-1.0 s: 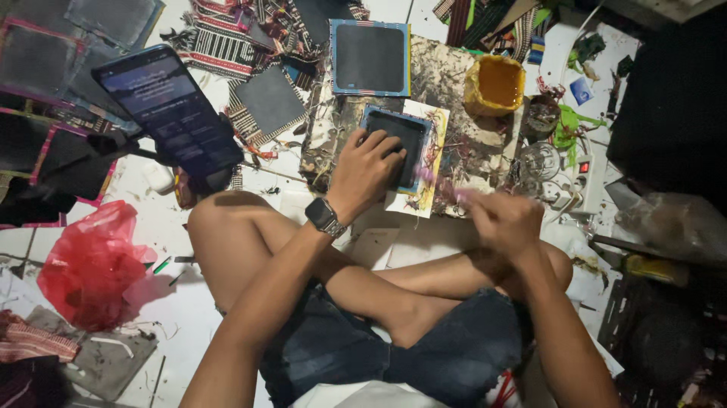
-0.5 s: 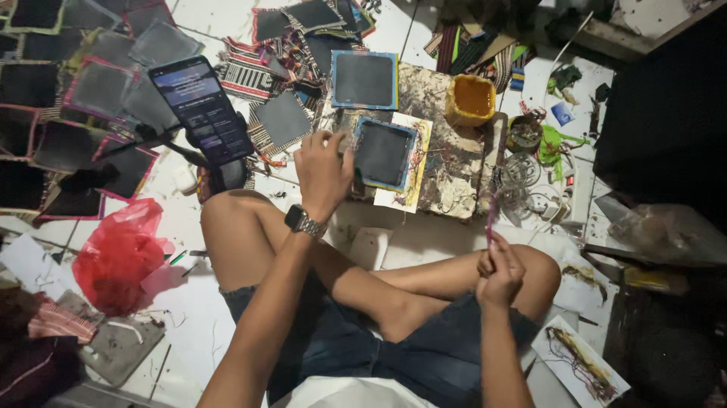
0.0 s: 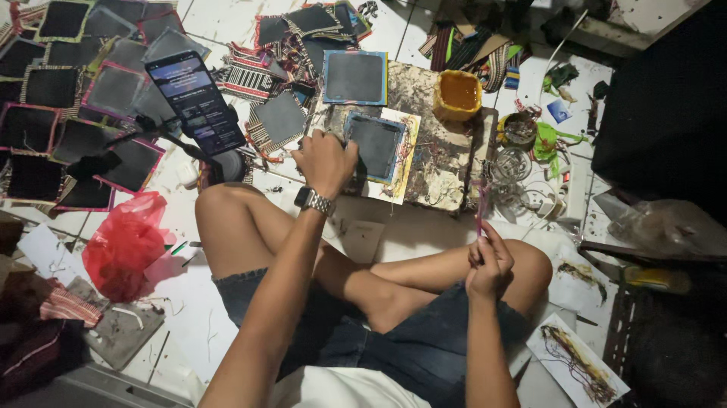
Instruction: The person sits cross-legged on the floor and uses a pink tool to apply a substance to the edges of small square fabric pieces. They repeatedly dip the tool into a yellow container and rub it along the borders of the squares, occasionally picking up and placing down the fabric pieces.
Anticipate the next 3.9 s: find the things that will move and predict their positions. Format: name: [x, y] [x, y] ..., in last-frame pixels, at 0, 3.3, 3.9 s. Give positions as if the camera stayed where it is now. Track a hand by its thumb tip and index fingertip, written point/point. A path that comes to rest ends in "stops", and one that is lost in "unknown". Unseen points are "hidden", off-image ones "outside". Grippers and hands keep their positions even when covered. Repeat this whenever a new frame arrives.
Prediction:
dark fabric square with blue border: [374, 147] [73, 190] [73, 190]
left hand: [352, 146]/[338, 150] [189, 234]/[203, 232] [336, 86]/[324, 89]

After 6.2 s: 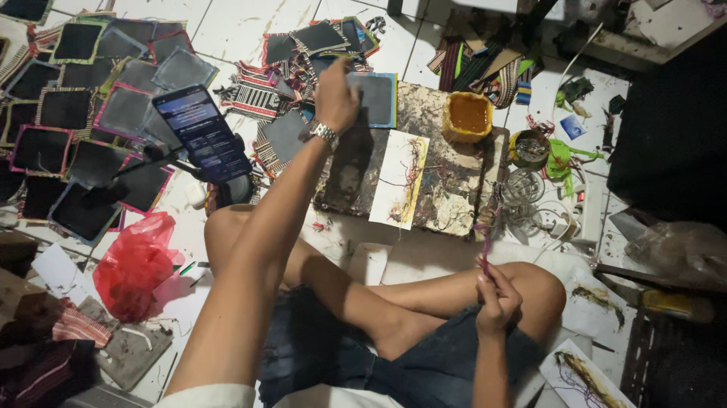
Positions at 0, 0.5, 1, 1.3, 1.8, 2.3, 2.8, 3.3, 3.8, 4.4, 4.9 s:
left hand: [354, 87]/[355, 62] [377, 102]/[364, 73] [373, 99]/[360, 71] [370, 99]/[362, 65] [366, 81]/[367, 72] [367, 67]/[365, 72] [363, 61]/[365, 65] [360, 62]/[359, 65] [348, 65]/[355, 65] [293, 100]/[293, 99] [337, 106]/[335, 118]

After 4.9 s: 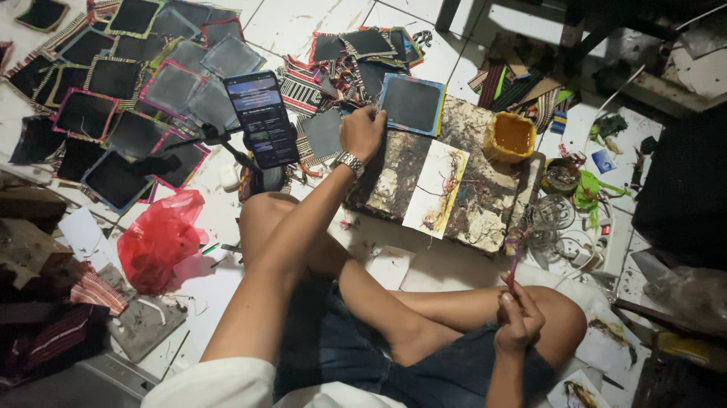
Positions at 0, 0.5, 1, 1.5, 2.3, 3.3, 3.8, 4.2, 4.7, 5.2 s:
left hand: [384, 111]/[379, 122] [381, 117]/[378, 111] [386, 121]/[379, 112] [378, 117]/[379, 112] [367, 111]/[370, 126] [372, 118]/[375, 115] [372, 121]/[376, 140] [372, 119]/[380, 135] [375, 114]/[380, 128] [381, 118]/[379, 136]

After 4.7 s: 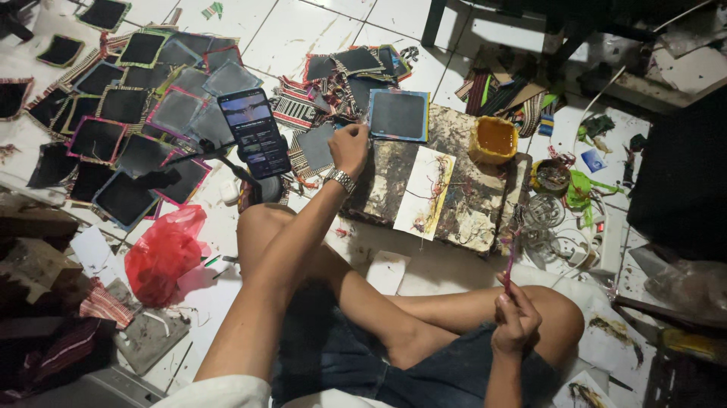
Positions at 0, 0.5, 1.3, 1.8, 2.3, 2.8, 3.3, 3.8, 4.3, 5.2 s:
pink toothbrush: [510, 262] [509, 263] [507, 264] [510, 260] [508, 263] [507, 261] [506, 261] [505, 262] [512, 230] [522, 143]
dark fabric square with blue border: [399, 114] [399, 115] [391, 111] [406, 108] [407, 153] [404, 182] stops
dark fabric square with blue and yellow border: hidden hidden hidden [370, 94] [392, 120] stops
left hand: [363, 125]/[369, 138] [369, 129]/[367, 146] [366, 105]/[366, 116] [388, 108]/[389, 111] [383, 145]/[382, 146] [390, 179]/[384, 176] [391, 181]/[384, 176] [382, 184]/[389, 167] [424, 197]/[433, 170] [420, 188]/[427, 173]
right hand: [504, 297]/[504, 275] [503, 296]/[504, 275] [503, 295]/[502, 274] [503, 295]/[503, 274] [500, 295]/[502, 275] [496, 296]/[501, 278] [496, 296]/[501, 278] [496, 299]/[501, 283] [511, 254]/[515, 241] [528, 173]/[530, 157]

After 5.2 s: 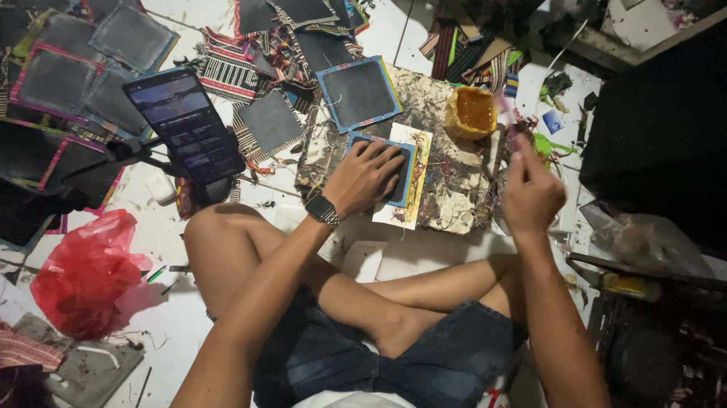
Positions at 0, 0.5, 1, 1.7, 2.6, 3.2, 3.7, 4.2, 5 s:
pink toothbrush: [510, 122] [446, 193] [435, 165] [425, 222] [447, 182] [430, 210] [424, 208] [430, 165] [482, 165]
right hand: [516, 157]/[517, 139] [464, 214]/[459, 200] [453, 185]/[447, 172] [451, 230]/[445, 222] [463, 199]/[458, 187] [454, 223]/[445, 213] [449, 217]/[442, 208] [454, 182]/[443, 169] [490, 193]/[488, 183]

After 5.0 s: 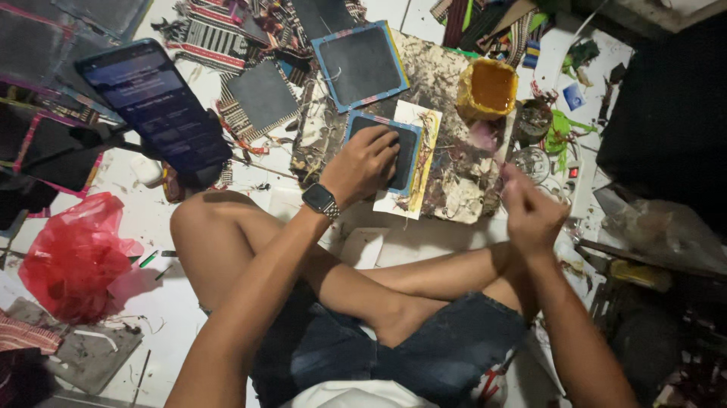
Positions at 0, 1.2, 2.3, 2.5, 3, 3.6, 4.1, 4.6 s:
pink toothbrush: [495, 153] [453, 175] [433, 186] [439, 148] [480, 167] [531, 117] [532, 127] [527, 112]
left hand: [397, 160]/[399, 148] [397, 159]/[397, 149] [398, 156]/[396, 148] [398, 157]/[396, 147] [398, 158]/[396, 149] [385, 153]/[388, 153] [394, 151]/[388, 154] [384, 151]/[392, 146]
right hand: [502, 184]/[500, 173] [477, 196]/[474, 183] [460, 202]/[453, 190] [464, 173]/[456, 159] [495, 196]/[492, 184] [543, 147]/[542, 135] [543, 158]/[541, 145] [541, 145]/[541, 129]

